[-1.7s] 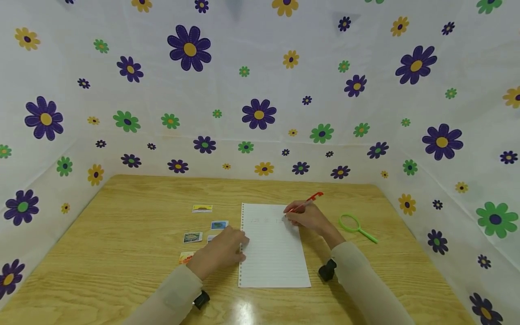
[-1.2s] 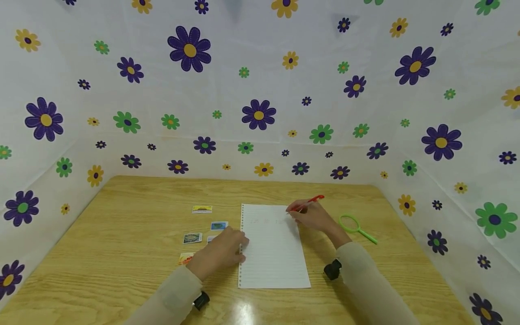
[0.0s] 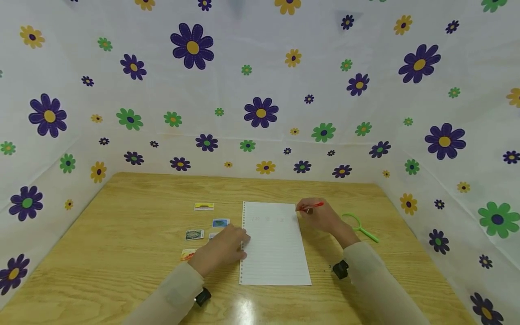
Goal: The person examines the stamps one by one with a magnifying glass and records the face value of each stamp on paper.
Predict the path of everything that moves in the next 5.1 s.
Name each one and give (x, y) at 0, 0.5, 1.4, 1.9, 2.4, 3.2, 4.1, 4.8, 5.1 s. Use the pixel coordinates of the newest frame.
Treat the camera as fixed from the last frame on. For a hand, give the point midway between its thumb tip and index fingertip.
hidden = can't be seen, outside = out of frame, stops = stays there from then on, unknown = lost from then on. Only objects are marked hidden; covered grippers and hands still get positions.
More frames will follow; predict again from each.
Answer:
red pen: (310, 207) (314, 217) (322, 237) (325, 238) stops
left hand: (249, 247) (249, 246) (249, 246) (249, 246) (249, 247) (249, 246) (249, 247) (242, 238) (232, 236)
right hand: (299, 211) (304, 211) (317, 219) (322, 222) (322, 221) (321, 223) (317, 222) (318, 220) (324, 220)

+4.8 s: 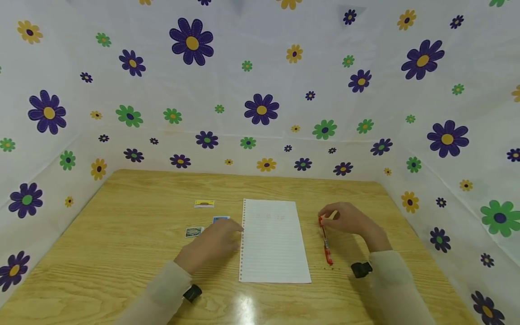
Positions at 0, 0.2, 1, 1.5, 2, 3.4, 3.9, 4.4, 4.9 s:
green magnifying glass: (363, 228) (363, 228) (363, 228) (363, 228) (363, 228) (361, 226) (361, 227) (356, 226) (343, 221)
left hand: (243, 236) (232, 234) (219, 231) stops
right hand: (319, 218) (325, 218) (340, 218) (344, 216) (346, 216) (359, 223) (359, 225) (356, 223) (341, 219)

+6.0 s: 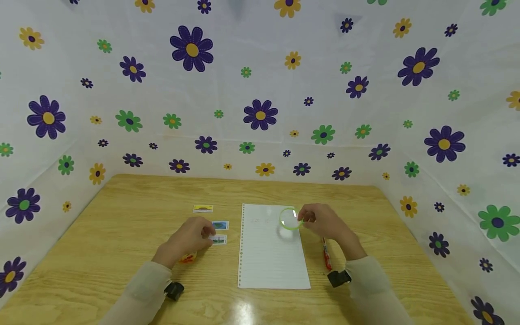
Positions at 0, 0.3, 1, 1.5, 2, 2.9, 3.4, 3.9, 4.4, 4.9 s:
green magnifying glass: (301, 223) (293, 224) (267, 228) (255, 234) (243, 242) (238, 243) stops
right hand: (302, 220) (293, 221) (269, 226) (258, 232) (247, 239) (240, 241) stops

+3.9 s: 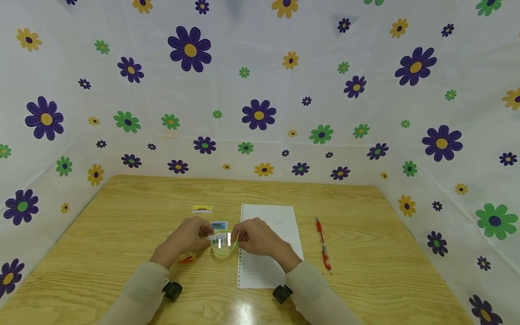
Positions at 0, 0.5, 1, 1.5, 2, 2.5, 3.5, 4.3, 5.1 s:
green magnifying glass: (236, 243) (235, 241) (236, 242) (238, 241) (267, 231) (306, 225) (349, 230) (353, 232) (356, 234)
right hand: (237, 241) (237, 241) (237, 240) (240, 239) (268, 229) (307, 220) (349, 227) (353, 229) (352, 223)

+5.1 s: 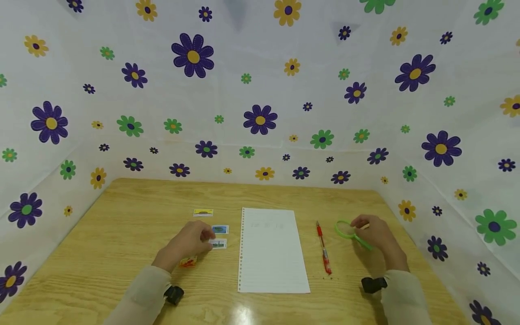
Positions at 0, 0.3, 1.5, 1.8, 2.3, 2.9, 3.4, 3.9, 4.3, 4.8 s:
red pen: (323, 247) (323, 247) (324, 248) (324, 247) (313, 244) (300, 208) (289, 208) (280, 218) (277, 217) (274, 217)
left hand: (216, 241) (217, 241) (246, 261) stops
right hand: (352, 227) (351, 225) (320, 230) (320, 231) (315, 229) (299, 216) (279, 216) (264, 222) (260, 223) (258, 224)

